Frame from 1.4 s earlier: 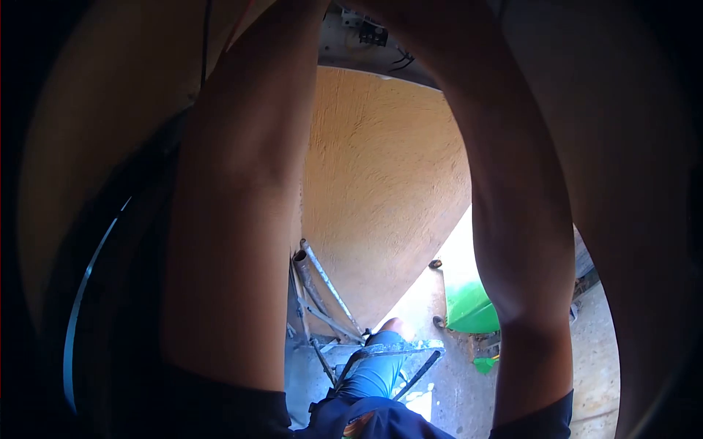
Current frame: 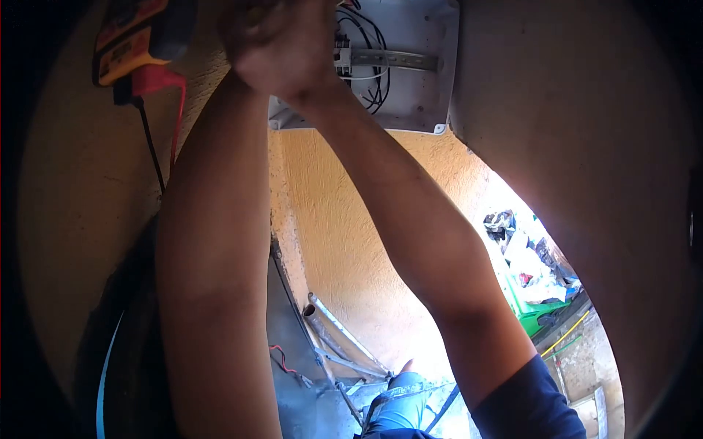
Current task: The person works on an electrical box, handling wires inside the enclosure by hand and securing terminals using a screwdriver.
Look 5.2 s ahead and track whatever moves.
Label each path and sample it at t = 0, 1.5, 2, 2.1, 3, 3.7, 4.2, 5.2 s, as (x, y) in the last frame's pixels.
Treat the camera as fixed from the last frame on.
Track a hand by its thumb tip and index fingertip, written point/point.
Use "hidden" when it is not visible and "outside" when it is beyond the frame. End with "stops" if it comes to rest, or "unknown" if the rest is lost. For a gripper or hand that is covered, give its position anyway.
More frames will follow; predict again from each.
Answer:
red and yellow screwdriver: (257, 13) hidden hidden hidden hidden (451, 356) stops
thin red wire: hidden hidden hidden hidden hidden (314, 23) (309, 24) (128, 127)
left hand: (320, 12)/(317, 11) (323, 11)/(321, 11) (320, 15)/(318, 14) (321, 14)/(319, 13) (323, 14)/(320, 15) (328, 25)/(330, 22) (382, 65)/(357, 51) unknown
right hand: (241, 11)/(250, 23) outside/(265, 12) outside outside outside (437, 363)/(441, 351) (433, 357)/(439, 350) (438, 354)/(445, 347)

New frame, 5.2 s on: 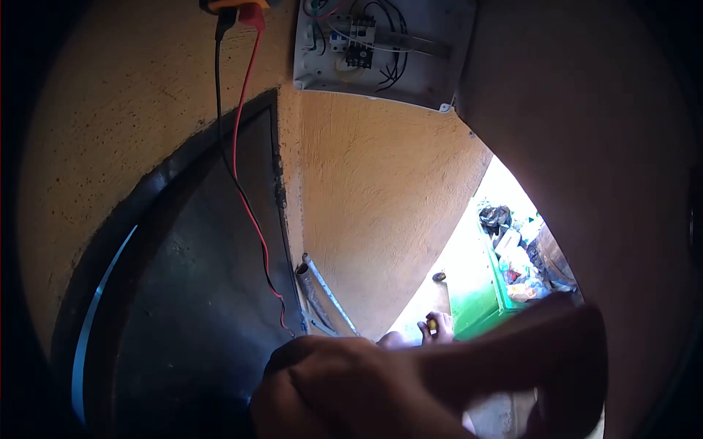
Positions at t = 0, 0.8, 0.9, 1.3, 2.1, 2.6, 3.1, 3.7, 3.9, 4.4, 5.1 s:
thin red wire: (325, 13) outside outside outside hidden hidden hidden hidden hidden hidden hidden
left hand: (510, 430)/(535, 417) outside outside outside (355, 25)/(350, 26) (360, 13)/(365, 0) (360, 18)/(360, 16) (361, 18)/(367, 14) (352, 10)/(357, 6) (374, 5)/outside outside

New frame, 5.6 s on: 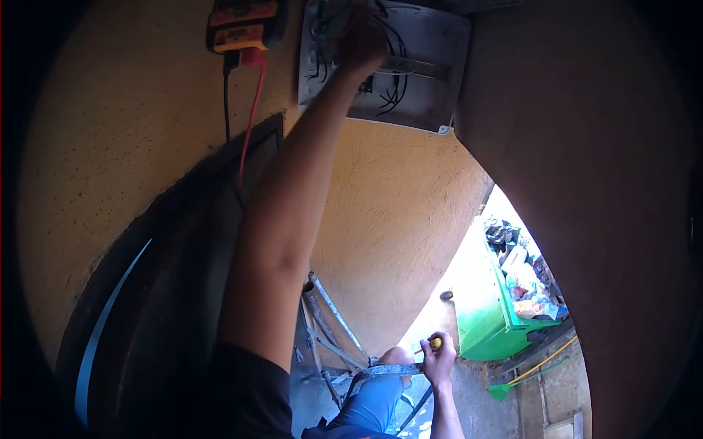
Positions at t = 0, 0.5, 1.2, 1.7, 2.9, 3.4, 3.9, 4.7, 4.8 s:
red and yellow screwdriver: (435, 344) (435, 343) (434, 343) (435, 343) (435, 342) (435, 343) (435, 343) (427, 113) (419, 72)
left hand: (371, 30)/(379, 16) (364, 19)/(377, 16) (358, 24)/(367, 25) (361, 28)/(373, 17) (360, 24)/(374, 16) (362, 23)/(371, 20) (362, 22)/(371, 23) (363, 23)/(367, 29) (363, 23)/(367, 30)
right hand: (424, 341)/(433, 337) (423, 341)/(433, 338) (424, 341)/(432, 336) (423, 342)/(432, 337) (424, 342)/(433, 337) (425, 342)/(433, 338) (425, 342)/(434, 338) (425, 120)/(445, 89) (416, 71)/(435, 38)

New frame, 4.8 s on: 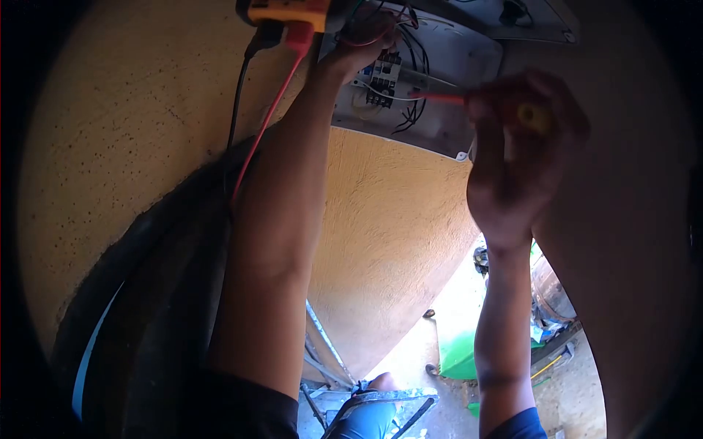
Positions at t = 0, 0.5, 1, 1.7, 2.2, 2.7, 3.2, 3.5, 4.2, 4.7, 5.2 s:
red and yellow screwdriver: (485, 104) (429, 38) (429, 37) (404, 51) (393, 73) (404, 81) (426, 38) (441, 35) (436, 49) (449, 53) (420, 56)
thin red wire: (366, 42) (368, 40) (370, 39) (377, 42) (382, 45) (377, 44) (379, 41) (376, 48) (385, 41) stops
left hand: (395, 32)/(398, 39) (398, 17)/(408, 29) (405, 25)/(408, 34) (393, 37)/(393, 30) (399, 30)/(397, 34) (400, 38)/(400, 39) (397, 32)/(395, 41) (394, 41)/(405, 34) (391, 32)/(393, 37) (388, 32)/(391, 35) (384, 32)/(387, 33)
right hand: (477, 100)/(515, 71) (437, 36)/outside (443, 33)/outside (418, 61)/(394, 30) (392, 107)/(366, 64) (391, 132)/(379, 82) (412, 76)/(422, 16) (485, 56)/(460, 7) (473, 84)/(456, 41) (489, 90)/(478, 49) (451, 97)/(432, 59)

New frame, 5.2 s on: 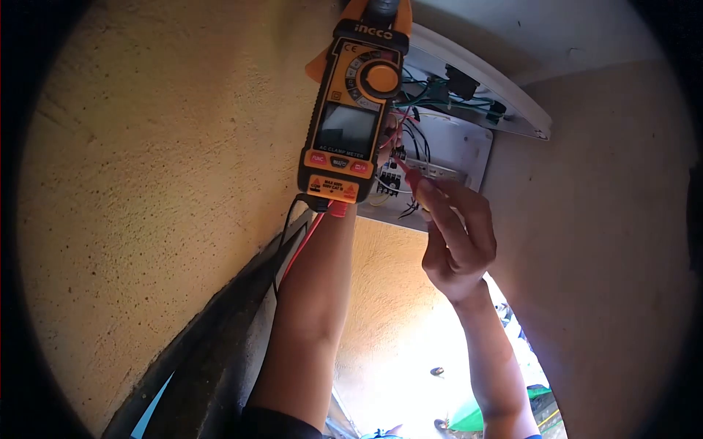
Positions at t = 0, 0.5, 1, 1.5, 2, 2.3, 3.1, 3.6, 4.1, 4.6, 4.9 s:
red and yellow screwdriver: (415, 181) (410, 175) (409, 175) (410, 197) (412, 195) (411, 197) (413, 197) (408, 188) (403, 192) (406, 179) hidden
thin red wire: (392, 137) (405, 121) (410, 114) (398, 131) (392, 136) stops
left hand: (390, 127)/(393, 130) (395, 131)/(400, 136) (393, 135)/(399, 136) (395, 135)/(401, 138) (390, 131)/(398, 134) (394, 129)/(399, 132) (392, 131)/(400, 133) (393, 130)/(395, 137) (400, 125)/(400, 134) (401, 129)/(401, 136) (403, 133)/(405, 133)
right hand: (438, 208)/(423, 188) (428, 198)/(414, 176) (437, 185)/(420, 165) (420, 237)/(408, 223) (420, 240)/(411, 227) (419, 244)/(408, 230) (421, 240)/(413, 228) (423, 235)/(408, 211) (406, 241)/(393, 220) (402, 211)/(399, 179) (393, 184)/(401, 152)

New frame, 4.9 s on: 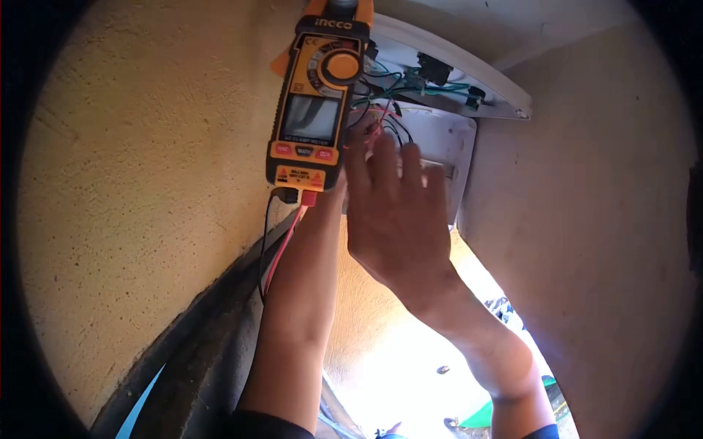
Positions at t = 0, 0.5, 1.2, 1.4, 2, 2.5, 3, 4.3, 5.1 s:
thin red wire: (373, 132) (360, 147) (355, 149) (354, 149) (377, 131) (372, 135) (366, 140) hidden hidden
right hand: (368, 175)/(372, 142) (369, 174)/(388, 133) (375, 181)/(382, 149) (369, 170)/(378, 138) (382, 162)/(402, 136) (385, 172)/(393, 155) (380, 170)/(382, 145) (375, 149)/(367, 157) (358, 167)/(374, 184)

